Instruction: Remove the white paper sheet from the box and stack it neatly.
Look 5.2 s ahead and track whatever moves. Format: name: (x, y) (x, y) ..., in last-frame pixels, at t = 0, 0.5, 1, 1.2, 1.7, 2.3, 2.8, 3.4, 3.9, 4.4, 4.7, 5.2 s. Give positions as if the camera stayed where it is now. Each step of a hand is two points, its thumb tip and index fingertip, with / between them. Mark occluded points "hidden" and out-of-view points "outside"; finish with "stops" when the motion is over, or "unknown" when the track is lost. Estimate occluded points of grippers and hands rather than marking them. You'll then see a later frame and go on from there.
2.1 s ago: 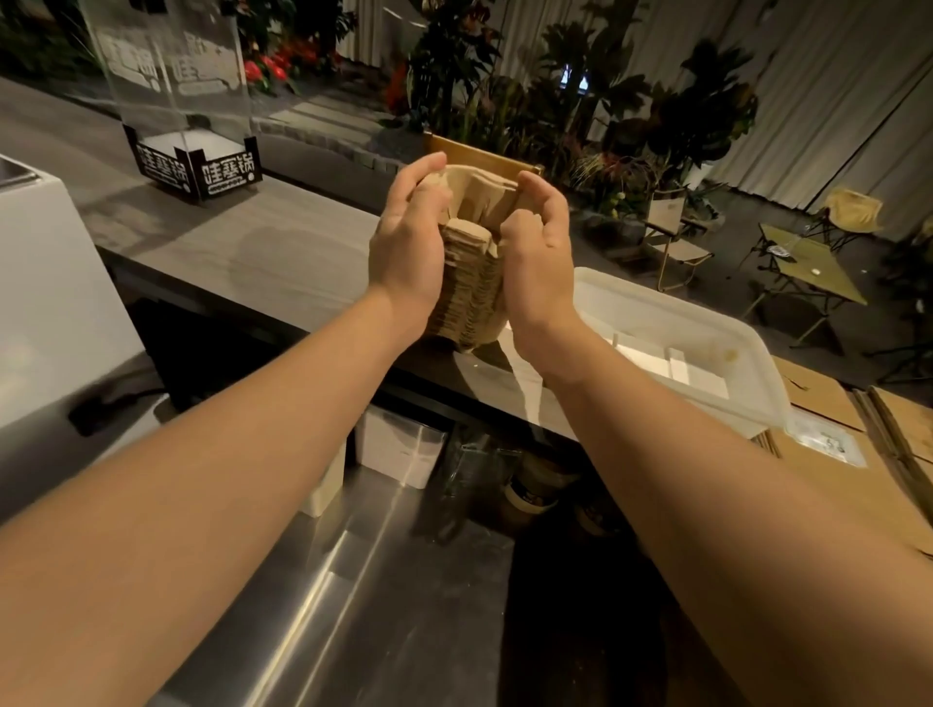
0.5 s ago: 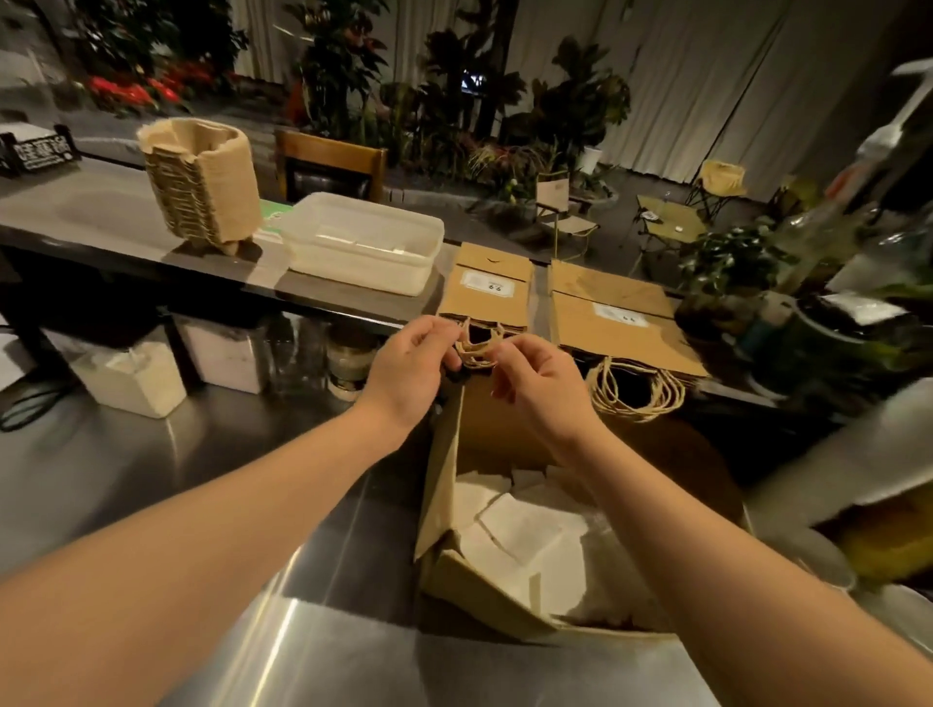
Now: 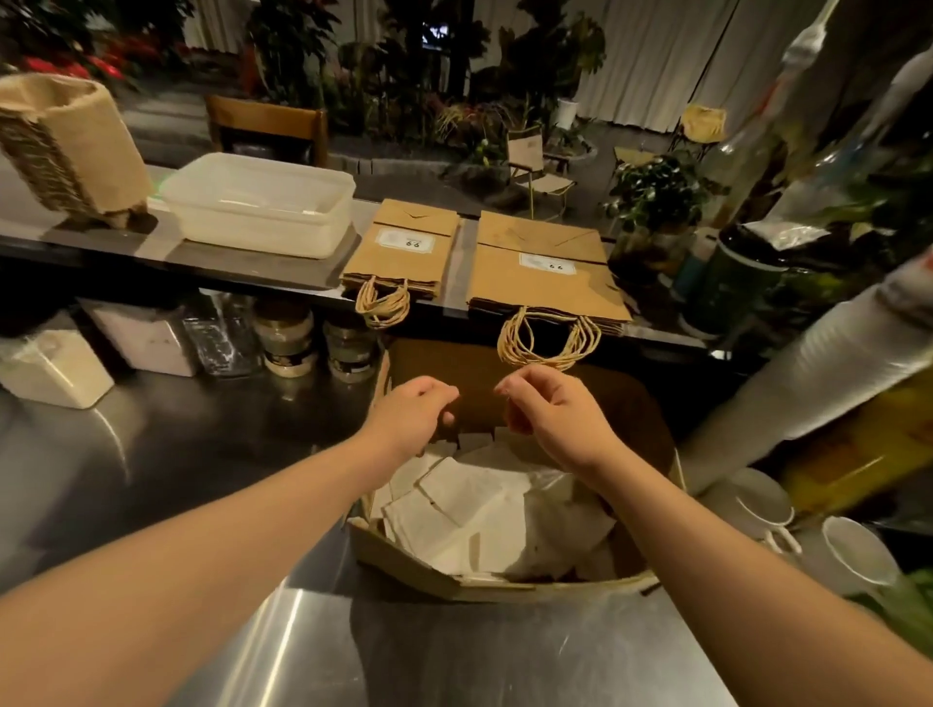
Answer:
large bundle of white paper sheets: (488, 510) (486, 514) (483, 516) (482, 514) (478, 479) (392, 444) (299, 555) (323, 637) (333, 671) stops

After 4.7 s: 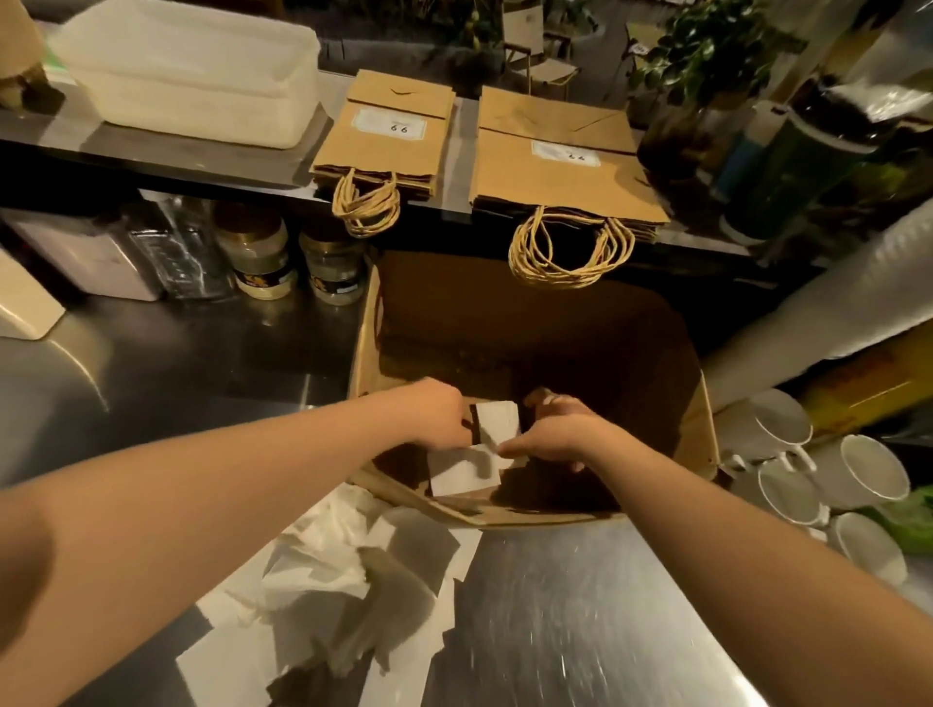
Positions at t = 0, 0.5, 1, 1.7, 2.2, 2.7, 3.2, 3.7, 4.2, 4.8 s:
large bundle of white paper sheets: (338, 598) (338, 598) (338, 598) (338, 598) (298, 632) (338, 601) (356, 615) outside stops
small bunch of white paper sheets: (481, 449) (480, 449) (492, 417) (336, 491) (345, 528) (474, 567) (489, 565) (499, 573) stops
white paper sheet: hidden hidden hidden hidden hidden hidden hidden (543, 705) (534, 692) (541, 672)
left hand: (472, 432)/(459, 434) (464, 455)/(460, 451) (476, 419)/(468, 415) (240, 399)/(266, 423) (334, 524)/(331, 482) (449, 631)/(465, 568) (448, 642)/(467, 596) outside/(455, 687) outside/(476, 683) outside/(504, 666)
right hand: (497, 451)/(528, 401) (475, 445)/(527, 401) (491, 428)/(493, 419) (320, 540)/(334, 480) (334, 583)/(382, 521) (500, 607)/(537, 562) (513, 637)/(519, 600) (569, 660)/(559, 617) (523, 696)/(518, 625) (534, 647)/(536, 609)

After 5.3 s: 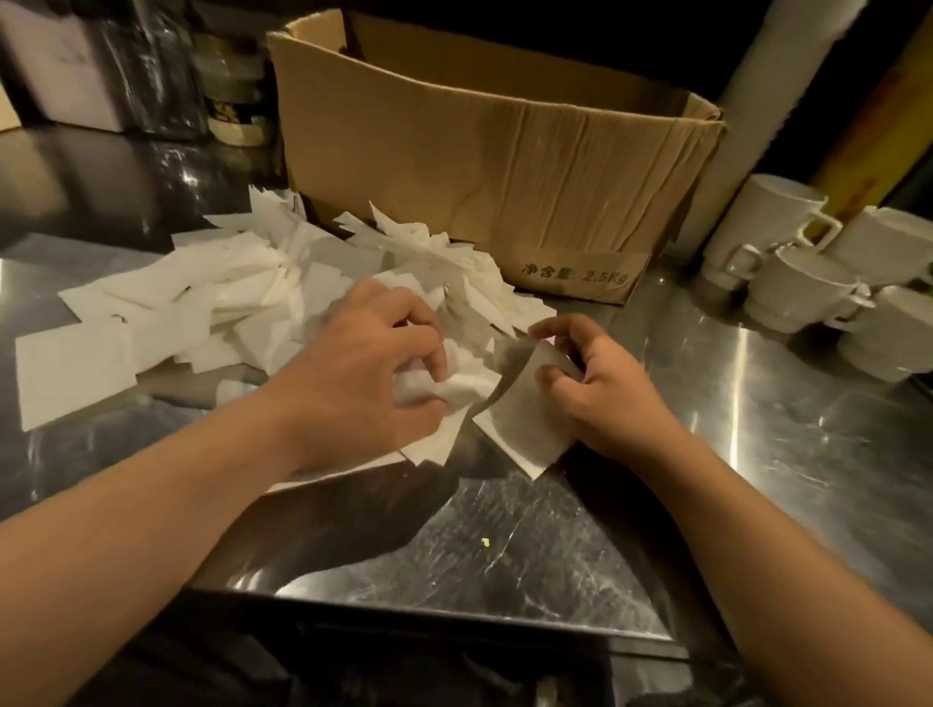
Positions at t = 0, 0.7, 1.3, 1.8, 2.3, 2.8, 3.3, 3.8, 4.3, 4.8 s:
stack of white paper sheets: (445, 386) (440, 295) (427, 280) (419, 278) (418, 320) (359, 241) (369, 246) (371, 225) (367, 236) (367, 239)
white paper sheet: (528, 411) (497, 355) (521, 318) (440, 264) (423, 312) hidden hidden hidden hidden hidden
few white paper sheets: hidden hidden hidden hidden hidden (470, 282) (471, 280) (504, 239) (535, 258) (536, 252)
left hand: (454, 407)/(440, 390) (452, 304)/(431, 269) (434, 226)/(420, 240) (423, 231)/(438, 237) (463, 322)/(469, 300) (353, 176)/(423, 205) (362, 170)/(427, 217) (362, 175)/(423, 209) (363, 169)/(439, 211) (367, 174)/(430, 218)
right hand: (538, 365)/(526, 335) (492, 306)/(485, 304) (516, 253)/(503, 259) (454, 195)/(453, 209) (422, 251)/(428, 216) (434, 309)/(469, 234) (466, 276)/(474, 253) (544, 216)/(530, 213) (545, 229)/(559, 212) (539, 189)/(525, 175)

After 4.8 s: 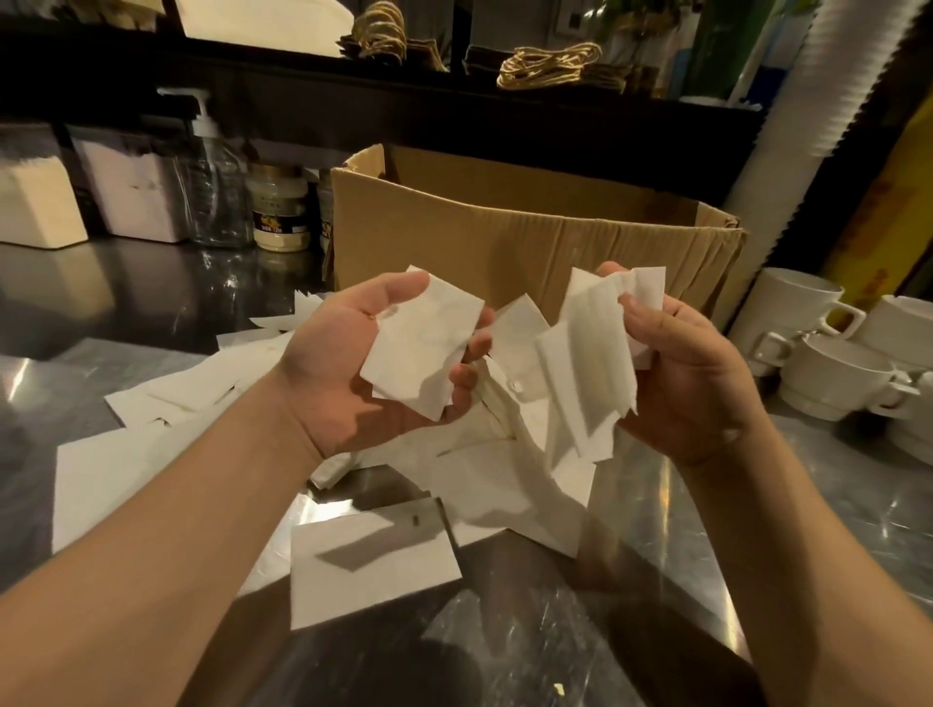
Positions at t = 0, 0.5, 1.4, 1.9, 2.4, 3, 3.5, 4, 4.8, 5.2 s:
stack of white paper sheets: (423, 344) (462, 401) (463, 441) (455, 424) (458, 432) (461, 419) (439, 352) (421, 348) (422, 360) (431, 364)
few white paper sheets: (598, 357) (498, 365) (480, 412) (502, 393) (468, 422) hidden hidden hidden hidden hidden
few folded white paper sheets: hidden hidden hidden hidden hidden hidden (525, 405) (510, 386) (544, 362) (563, 345)
left hand: (424, 285)/(485, 324) (441, 290)/(533, 349) (513, 387)/(550, 386) (477, 309)/(535, 361) (495, 405)/(527, 383) (497, 364)/(532, 374) (422, 277)/(485, 313) (401, 270)/(471, 308) (426, 290)/(477, 327) (435, 293)/(480, 325)
right hand: (601, 300)/(581, 285) (529, 316)/(529, 302) (494, 344)/(487, 336) (533, 326)/(514, 329) (484, 361)/(487, 355) (502, 334)/(499, 313) (525, 360)/(528, 354) (483, 395)/(497, 362) (552, 329)/(553, 328) (551, 319)/(540, 301)

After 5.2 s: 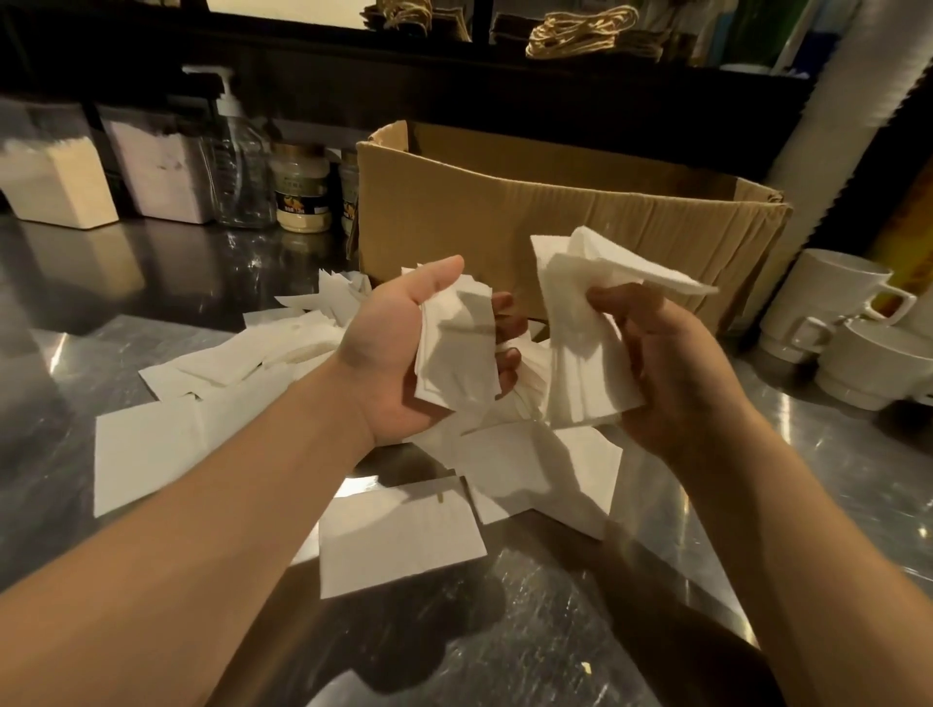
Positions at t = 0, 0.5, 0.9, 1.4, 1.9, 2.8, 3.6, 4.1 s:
stack of white paper sheets: (456, 343) (493, 385) (496, 383) (475, 360) (485, 367) (490, 391) (478, 389) (477, 399)
few folded white paper sheets: (595, 324) (536, 371) (578, 298) (504, 341) (499, 359) (519, 377) (510, 338) (522, 344)
left hand: (463, 269)/(507, 303) (511, 287)/(578, 325) (505, 292)/(566, 329) (455, 273)/(522, 306) (464, 277)/(522, 312) (492, 292)/(562, 334) (494, 297)/(541, 333) (507, 316)/(545, 339)
right hand: (582, 295)/(570, 278) (533, 320)/(522, 323) (566, 290)/(572, 273) (508, 339)/(495, 346) (498, 355)/(502, 356) (526, 326)/(535, 330) (547, 312)/(527, 308) (568, 310)/(543, 298)

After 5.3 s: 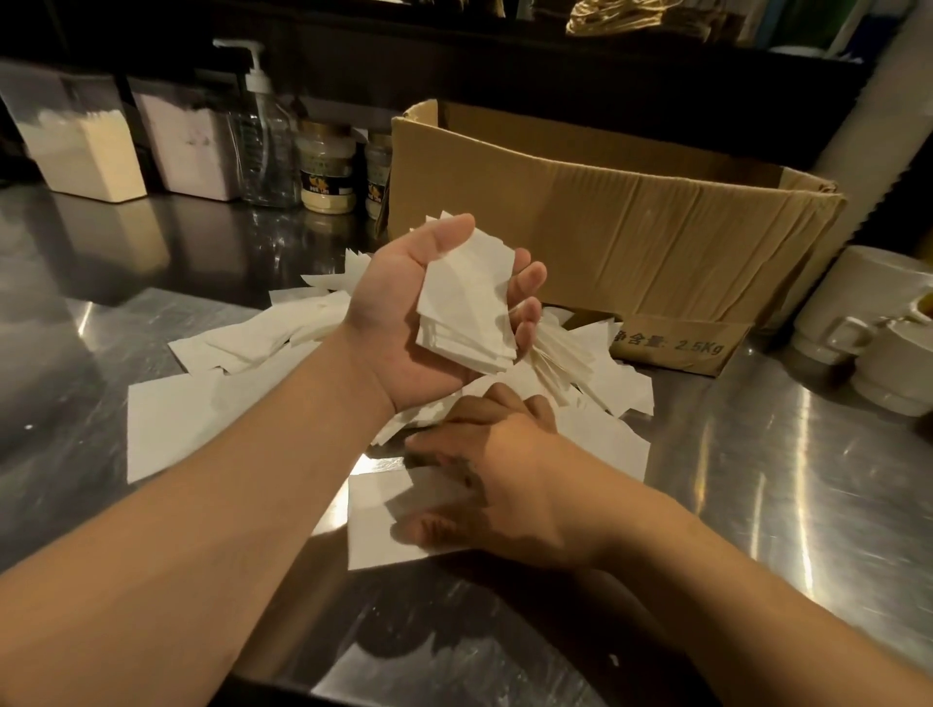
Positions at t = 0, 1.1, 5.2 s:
stack of white paper sheets: (466, 299) (463, 300) (505, 358)
white paper sheet: (408, 513) (601, 323) hidden
left hand: (479, 229)/(530, 261) (478, 239)/(524, 261) (520, 284)/(568, 309)
right hand: (396, 525)/(392, 447) (601, 303)/(606, 286) (566, 299)/(547, 323)

